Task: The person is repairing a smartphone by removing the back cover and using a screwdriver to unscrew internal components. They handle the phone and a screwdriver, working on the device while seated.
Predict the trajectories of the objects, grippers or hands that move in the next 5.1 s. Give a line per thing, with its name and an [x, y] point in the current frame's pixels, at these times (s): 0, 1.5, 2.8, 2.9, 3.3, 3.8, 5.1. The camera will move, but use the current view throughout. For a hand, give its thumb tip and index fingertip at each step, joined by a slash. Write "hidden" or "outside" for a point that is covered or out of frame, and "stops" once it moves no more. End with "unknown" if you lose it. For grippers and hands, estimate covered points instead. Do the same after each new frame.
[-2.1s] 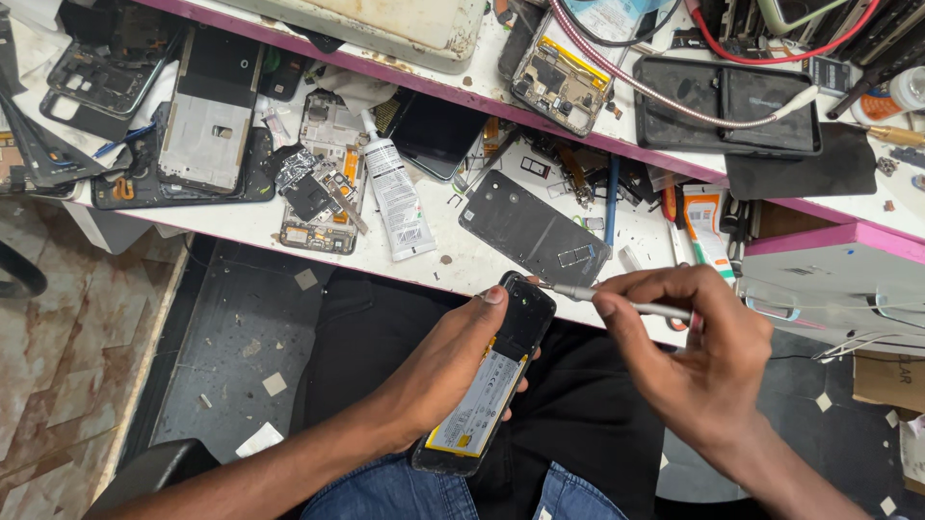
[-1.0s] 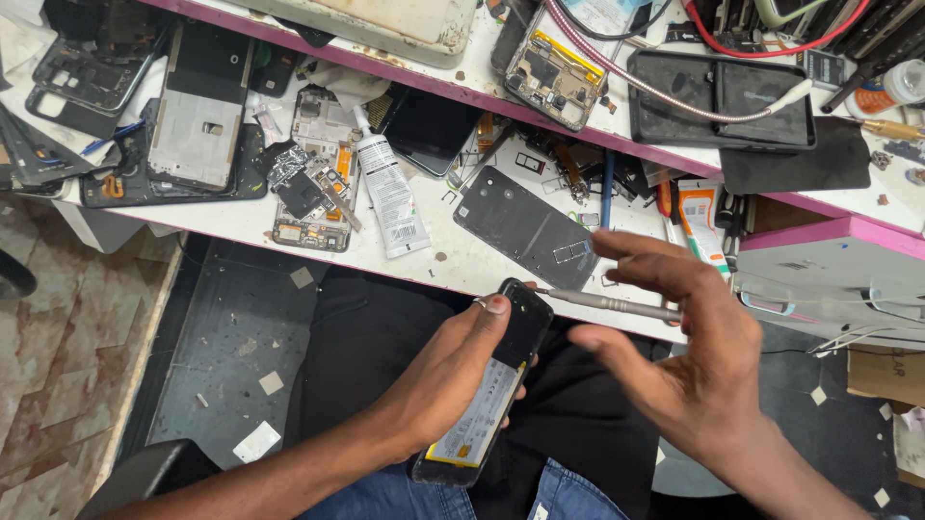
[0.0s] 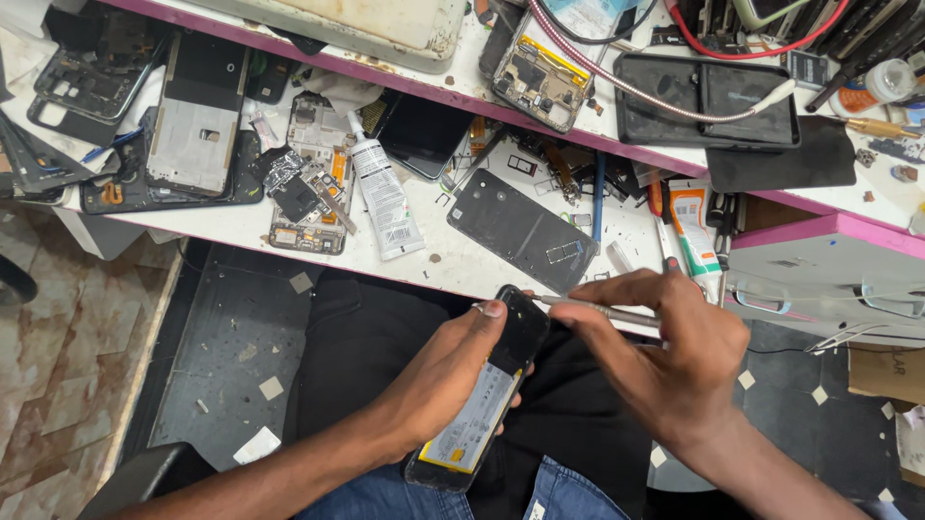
black smartphone with exposed battery: [478, 390] [446, 378] [434, 359] [434, 339] [462, 307] [531, 288] [476, 389]
silver precision screwdriver with red cap: [607, 312] [583, 311] [605, 247] [604, 260] [578, 415] [682, 329] [597, 252]
left hand: [493, 298]/[525, 335] [452, 322]/[482, 287] [426, 274]/[468, 301] [424, 262]/[470, 285] [429, 237]/[483, 245] [381, 218]/[484, 264] [501, 287]/[520, 360]
right hand: [560, 315]/[614, 293] [546, 283]/[600, 304] [602, 228]/[625, 234] [597, 244]/[602, 240] [521, 379]/[523, 383] [622, 262]/[616, 276] [597, 253]/[615, 243]

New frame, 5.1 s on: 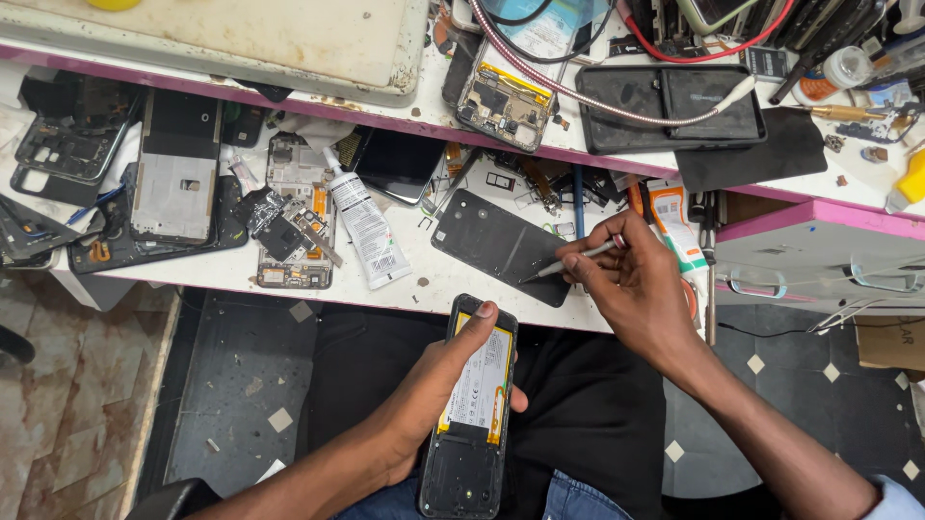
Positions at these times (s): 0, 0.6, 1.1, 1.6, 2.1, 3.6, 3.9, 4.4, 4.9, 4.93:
black smartphone with exposed battery: [471, 406] [468, 397] [466, 392] [466, 392] [468, 392] [468, 391] [472, 385] [469, 380] stops
silver precision screwdriver with red cap: [578, 257] [592, 252] [582, 265] [580, 265] [580, 266] [580, 264] [583, 263] [585, 277] stops
left hand: [484, 304]/[513, 372] [467, 292]/[517, 357] [446, 278]/[517, 339] [446, 278]/[518, 339] [447, 277]/[515, 341] [445, 275]/[518, 336] [466, 288]/[518, 334] [505, 335]/[508, 348] stops
right hand: [578, 258]/[594, 247] [600, 242]/[614, 232] [597, 250]/[604, 239] [592, 251]/[599, 241] [590, 251]/[599, 241] [586, 251]/[594, 240] [592, 250]/[599, 240] [594, 261]/[605, 247] stops

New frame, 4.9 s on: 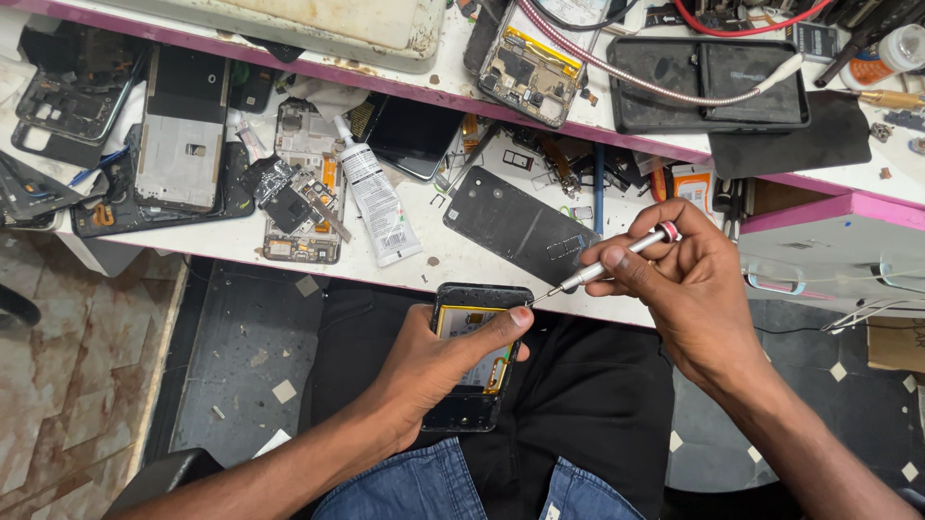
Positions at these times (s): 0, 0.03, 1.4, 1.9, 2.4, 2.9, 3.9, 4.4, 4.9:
silver precision screwdriver with red cap: [604, 266] [604, 266] [607, 265] [618, 266] [629, 298] [601, 321] [595, 306] [601, 303] [597, 313]
left hand: [523, 317]/[516, 335] [523, 316]/[517, 335] [524, 316]/[512, 331] [521, 316]/[509, 332] [514, 306]/[508, 328] [515, 306]/[510, 322] [510, 321]/[509, 335] [511, 323]/[509, 341] [513, 324]/[518, 292]
right hand: [616, 250]/[628, 236] [616, 250]/[628, 236] [618, 247]/[637, 237] [632, 250]/[660, 235] [633, 295]/[682, 283] [586, 325]/[649, 320] [572, 324]/[610, 294] [575, 306]/[613, 288] [577, 315]/[611, 313]

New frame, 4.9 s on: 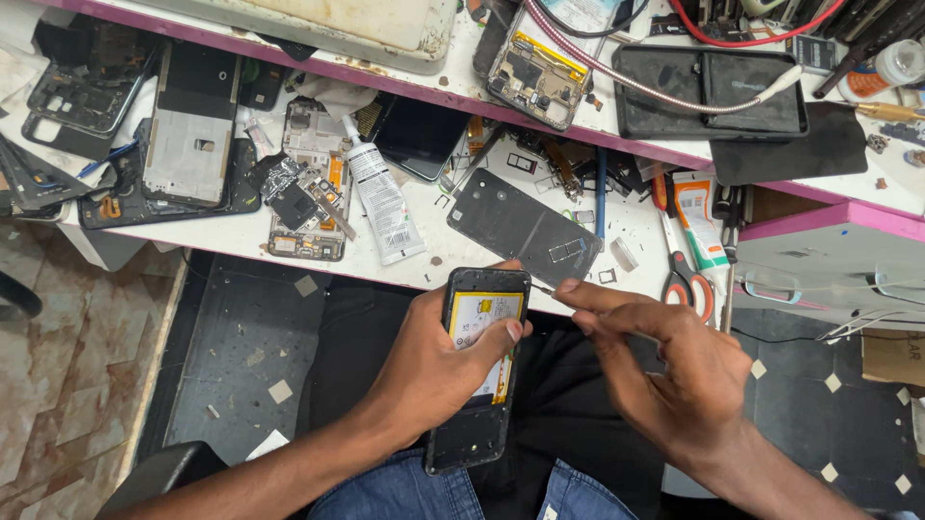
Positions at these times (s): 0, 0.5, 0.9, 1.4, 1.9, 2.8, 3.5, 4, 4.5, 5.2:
black smartphone with exposed battery: [478, 370] [489, 381] [476, 404] [471, 401] [459, 374] [463, 387] [458, 390] [463, 405] [452, 392] [450, 405]
silver precision screwdriver with red cap: [604, 313] [614, 310] [605, 320] [593, 312] [593, 303] [588, 305] [584, 301] [588, 309] [578, 323] [574, 324]
left hand: [519, 324]/[523, 292] [524, 329]/[530, 287] [512, 340]/[517, 301] [501, 332]/[507, 292] [492, 314]/[493, 273] [492, 324]/[500, 281] [491, 328]/[499, 286] [492, 336]/[504, 295] [486, 331]/[498, 297] [484, 342]/[494, 306]
right hand: [584, 315]/[618, 313] [590, 326]/[643, 298] [572, 317]/[631, 306] [574, 306]/[627, 304] [587, 303]/[579, 291] [574, 308]/[585, 298] [567, 321]/[589, 286] [564, 302]/[607, 296] [568, 338]/[562, 307] [557, 328]/[577, 328]

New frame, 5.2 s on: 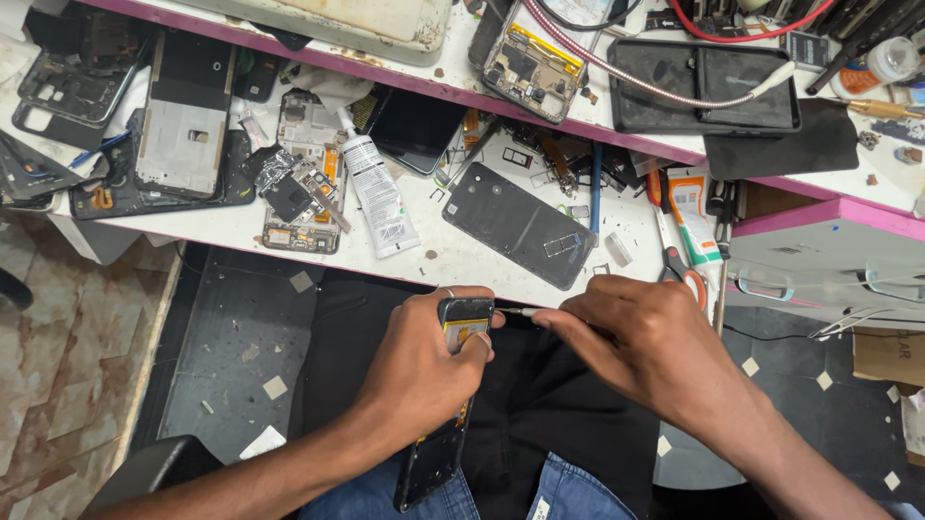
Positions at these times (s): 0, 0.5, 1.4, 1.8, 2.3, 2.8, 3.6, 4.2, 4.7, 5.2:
black smartphone with exposed battery: [447, 402] [445, 411] [443, 411] [444, 401] [448, 397] [454, 387] [470, 411] [470, 409] [470, 410] [458, 405]
silver precision screwdriver with red cap: [571, 321] [573, 322] [570, 320] [593, 296] [593, 266] [599, 266] [560, 304] stops
left hand: [480, 339]/[491, 303] [482, 350]/[492, 316] [475, 347]/[483, 312] [475, 334]/[489, 305] [482, 334]/[495, 309] [492, 324]/[499, 302] [521, 364]/[538, 329] [521, 363]/[537, 327] [518, 361]/[539, 320] [502, 353]/[518, 327]
right hand: [554, 325]/[573, 325] [553, 338]/[549, 309] [543, 314]/[545, 303] [570, 287]/[573, 289] [568, 266]/[577, 256] [593, 264]/[591, 263] [567, 294]/[558, 301] [565, 299]/[557, 300] [563, 303]/[559, 300] [559, 312]/[557, 308]

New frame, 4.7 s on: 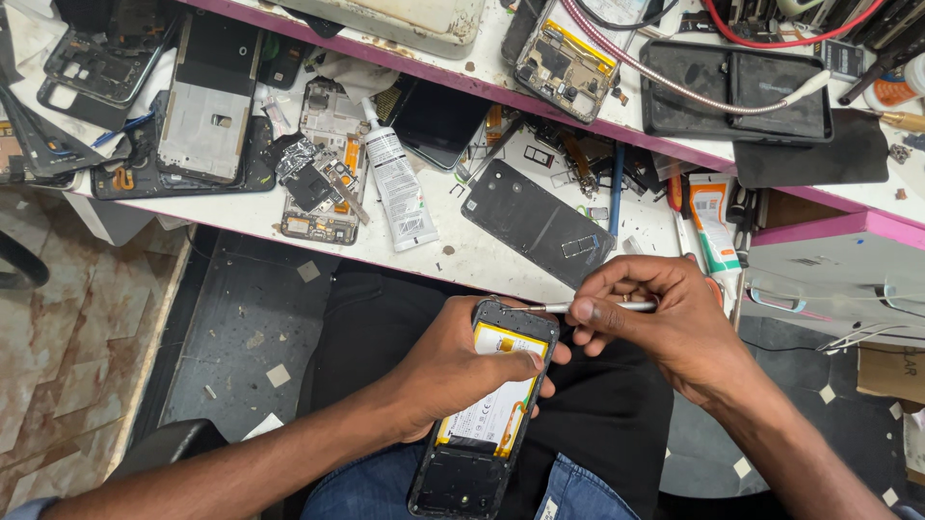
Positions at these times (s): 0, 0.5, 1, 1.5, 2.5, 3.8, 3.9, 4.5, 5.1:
black smartphone with exposed battery: [486, 410] [473, 404] [459, 408] stops
silver precision screwdriver with red cap: [581, 308] [585, 312] [573, 339] [576, 343] [582, 342] [583, 343] [579, 342] stops
left hand: [537, 363]/[558, 324] [519, 355]/[535, 329] [501, 354]/[512, 330] [503, 360]/[516, 353] [506, 365]/[522, 352] [506, 361]/[518, 353] [506, 361]/[519, 354] [504, 363]/[517, 358] [503, 357]/[515, 351]
right hand: [583, 308]/[578, 304] [578, 316]/[576, 313] [574, 346]/[578, 331] [559, 357]/[572, 302] [566, 348]/[569, 313] [573, 353]/[571, 304] [573, 359]/[567, 314] [565, 367]/[564, 302] [564, 357]/[566, 285]

